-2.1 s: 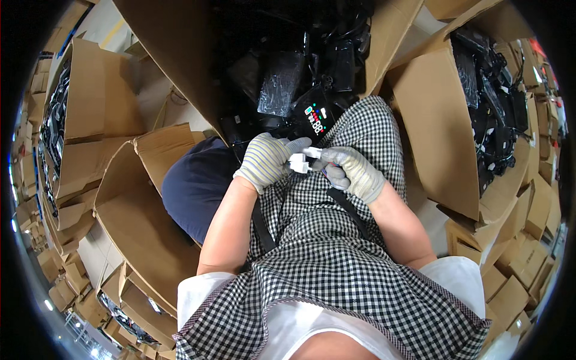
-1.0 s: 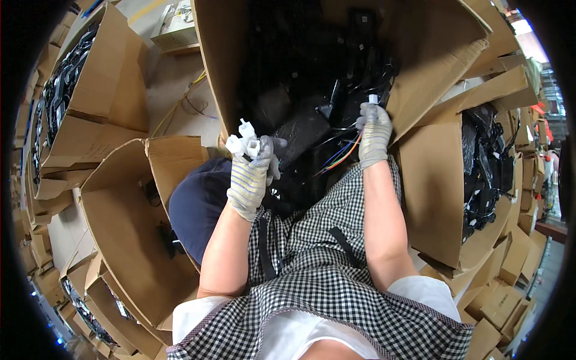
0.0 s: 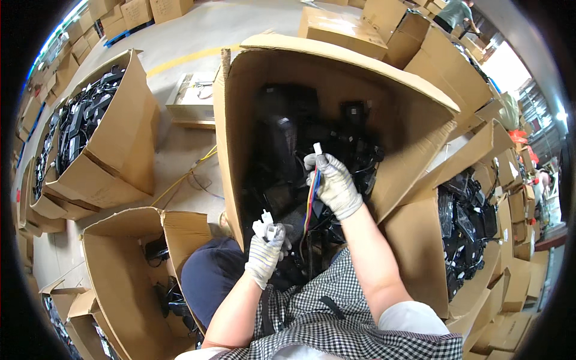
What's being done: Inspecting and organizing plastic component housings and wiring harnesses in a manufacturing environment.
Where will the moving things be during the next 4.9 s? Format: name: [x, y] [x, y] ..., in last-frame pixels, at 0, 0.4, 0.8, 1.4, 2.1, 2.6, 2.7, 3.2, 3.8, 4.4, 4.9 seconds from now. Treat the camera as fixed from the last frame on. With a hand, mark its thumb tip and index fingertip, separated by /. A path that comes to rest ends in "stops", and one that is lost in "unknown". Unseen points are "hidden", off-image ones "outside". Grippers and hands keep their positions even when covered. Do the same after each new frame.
white test plug with multicoloured wires: [318, 150] [324, 205] [318, 217] [320, 225] [316, 274] [305, 277] [306, 271] [305, 312] [312, 303] [300, 234] [297, 228]
bunch of black display units with white connectors: [265, 227] [251, 217] [256, 224] [256, 230] [300, 263] [299, 267] [298, 264] [298, 230] [118, 284] [181, 313] [178, 315]
black display unit with cable: hidden [309, 206] [311, 209] [321, 221] [327, 223] [329, 225] [331, 225] [339, 234] hidden hidden hidden
left hand: [284, 227]/[289, 231] [267, 215]/[269, 212] [273, 219]/[280, 218] [280, 225]/[281, 215] [305, 271]/[309, 266] [303, 274]/[304, 272] [303, 271]/[304, 267] [300, 214]/[299, 200] unknown
right hand: [319, 160]/[310, 163] [324, 207]/[316, 207] [321, 217]/[313, 221] [323, 231]/[317, 234] [319, 280]/[317, 281] [310, 282]/[310, 284] [309, 276]/[308, 278] [311, 315]/[303, 315] [323, 303]/[311, 308] [301, 236]/[301, 239] [297, 234]/[295, 234]

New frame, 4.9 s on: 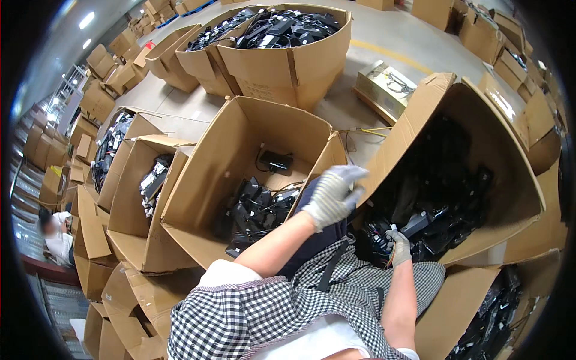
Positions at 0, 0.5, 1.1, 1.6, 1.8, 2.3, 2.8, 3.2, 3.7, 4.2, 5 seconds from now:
white test plug with multicoloured wires: [393, 229] [389, 233] [393, 233] [402, 234] [422, 217] [406, 249] [398, 250] [397, 252] [389, 253] [367, 251] [382, 249]
bunch of black display units with white connectors: hidden [385, 233] [401, 201] [388, 205] [394, 202] [394, 221] [385, 246] [385, 248] [379, 245] [396, 234] [423, 195]
left hand: [362, 189]/[366, 175] [385, 223]/[386, 222] [395, 217]/[403, 214] [391, 199]/[395, 204] [394, 198]/[398, 201] [402, 226]/[405, 216] [388, 253]/[380, 243] [379, 243]/[389, 240] [374, 241]/[387, 238] [405, 233]/[413, 220] [419, 181]/[422, 190]
right hand: [390, 231]/[388, 232] [388, 233]/[383, 234] [399, 239]/[399, 236] [406, 238]/[408, 238] [422, 221]/[425, 221] [406, 252]/[399, 253] [399, 255]/[398, 254] [401, 256]/[389, 259] [393, 257]/[381, 262] [368, 253]/[362, 265] [385, 253]/[375, 258]

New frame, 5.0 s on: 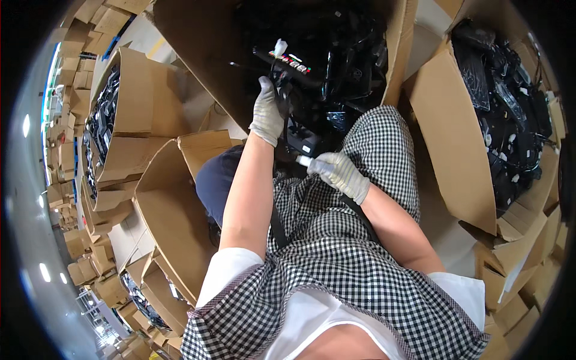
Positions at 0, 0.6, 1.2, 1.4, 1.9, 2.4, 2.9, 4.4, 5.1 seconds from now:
white test plug with multicoloured wires: [306, 161] [329, 136] [316, 163] [322, 161] [323, 192] [366, 72] [359, 32] [319, 129] [363, 59]
bunch of black display units with white connectors: [288, 76] [266, 136] [310, 140] [311, 140] [317, 141] [317, 140] [282, 126] [311, 144] [193, 110]
left hand: [265, 76]/[285, 73] [197, 84]/[227, 55] [303, 167]/[312, 162] [306, 170]/[316, 168] [314, 198]/[315, 187] [294, 139]/[298, 129] [298, 109]/[299, 102] [309, 135]/[313, 116] [198, 102]/[224, 95]
right hand: [310, 163]/[312, 174] [331, 137]/[327, 147] [321, 167]/[325, 170] [327, 166]/[331, 162] [323, 193]/[327, 191] [365, 70]/[361, 78] [357, 28]/[356, 34] [330, 129]/[328, 145] [361, 59]/[358, 68]

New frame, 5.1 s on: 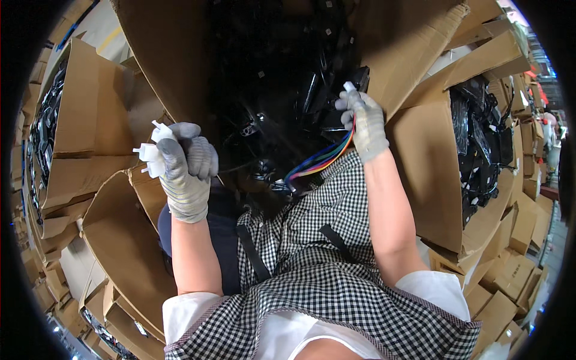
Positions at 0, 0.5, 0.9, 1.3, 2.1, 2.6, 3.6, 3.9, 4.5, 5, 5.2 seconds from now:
white test plug with multicoloured wires: [349, 88] [332, 52] [377, 43] [325, 122] [316, 156] [316, 173] hidden hidden [332, 98] [309, 148] [330, 131]
bunch of black display units with white connectors: [155, 153] [219, 133] [250, 135] [234, 118] [293, 161] [295, 194] [269, 137] [271, 149] [268, 134] [253, 134] [273, 136]
black display unit with cable: hidden hidden [326, 86] [323, 109] [318, 114] [319, 115] hidden hidden hidden hidden hidden
black display unit with cable: hidden hidden hidden hidden hidden hidden hidden [302, 43] [307, 77] [301, 101] [299, 96]
left hand: [162, 143]/[196, 131] [243, 128]/[253, 122] [272, 133]/[280, 132] [249, 110]/[257, 112] [295, 157]/[300, 139] [296, 179]/[310, 163] [283, 139]/[293, 135] [286, 142]/[295, 144] [289, 140]/[294, 145] [274, 130]/[287, 123] [297, 140]/[300, 134]
right hand: [349, 89]/[341, 97] [327, 55]/[324, 57] [380, 54]/[371, 52] [331, 126]/[318, 126] [319, 153]/[315, 172] [327, 174]/[324, 191] [305, 47]/[304, 35] [304, 39]/[304, 39] [335, 105]/[320, 108] [313, 154]/[306, 158] [334, 138]/[326, 146]

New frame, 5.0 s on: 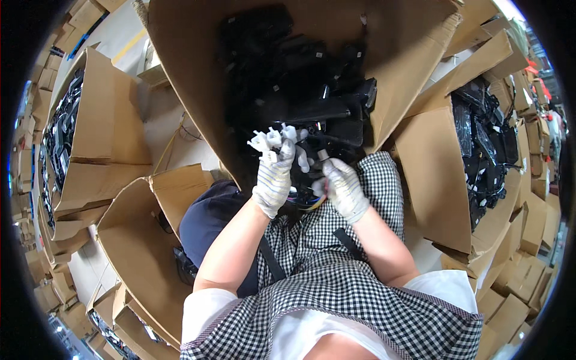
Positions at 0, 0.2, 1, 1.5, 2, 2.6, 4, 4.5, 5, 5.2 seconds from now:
white test plug with multicoloured wires: [323, 156] [342, 139] [335, 180] [316, 127] [300, 85] [325, 155] [360, 90] [337, 61] [364, 77] [354, 124]
bunch of black display units with white connectors: [272, 142] [290, 145] [321, 180] [272, 143] [269, 138] [262, 137] [265, 149] [191, 135] [227, 131] [238, 125]
black display unit with cable: [315, 112] [313, 107] [306, 102] hidden hidden hidden hidden hidden hidden hidden
black display unit with cable: hidden hidden hidden hidden [296, 114] [311, 110] [308, 110] hidden hidden hidden
black display unit with cable: hidden hidden hidden hidden hidden hidden hidden [345, 67] [349, 69] [319, 124]
left hand: [292, 138]/[303, 132] [313, 147]/[315, 142] [316, 189]/[325, 176] [292, 136]/[297, 131] [288, 129]/[297, 133] [282, 131]/[291, 130] [280, 147]/[282, 142] [209, 114]/[217, 115] [254, 123]/[258, 119] [268, 127]/[270, 120]
right hand: [327, 162]/[320, 166] [346, 145]/[338, 153] [344, 176]/[341, 190] [284, 56]/[291, 48] [301, 92]/[305, 93] [331, 162]/[325, 164] [362, 98]/[357, 105] [339, 60]/[336, 65] [361, 85]/[361, 81] [359, 130]/[353, 126]

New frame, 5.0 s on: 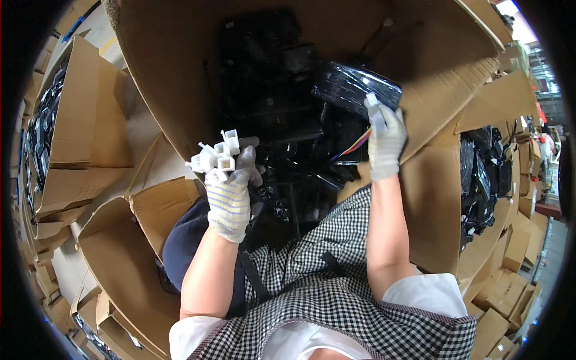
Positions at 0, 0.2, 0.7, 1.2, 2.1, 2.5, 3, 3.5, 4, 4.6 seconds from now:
white test plug with multicoloured wires: [372, 100] [359, 158] [354, 179] [329, 128] [308, 206] [315, 260] [299, 246] [305, 235] [292, 135] [371, 94]
bunch of black display units with white connectors: [216, 156] [228, 148] [197, 157] [251, 156] [281, 193] [262, 181] [158, 318] [170, 286] [170, 288] [170, 292]
black display unit with cable: [356, 89] [321, 154] [330, 198] [324, 146] [334, 143] [367, 167] hidden hidden hidden hidden
left hand: [247, 149]/[251, 143] [262, 153]/[265, 144] [220, 139]/[224, 128] [273, 151]/[278, 147] [281, 206]/[287, 197] [287, 162]/[284, 165] unknown
right hand: [367, 108]/[367, 103] [364, 167]/[356, 158] [363, 184]/[354, 186] [339, 132]/[329, 141] [313, 211]/[314, 212] [322, 265]/[317, 264] [306, 252]/[304, 249] [309, 240]/[305, 242] [294, 139]/[294, 134] [367, 104]/[359, 99]

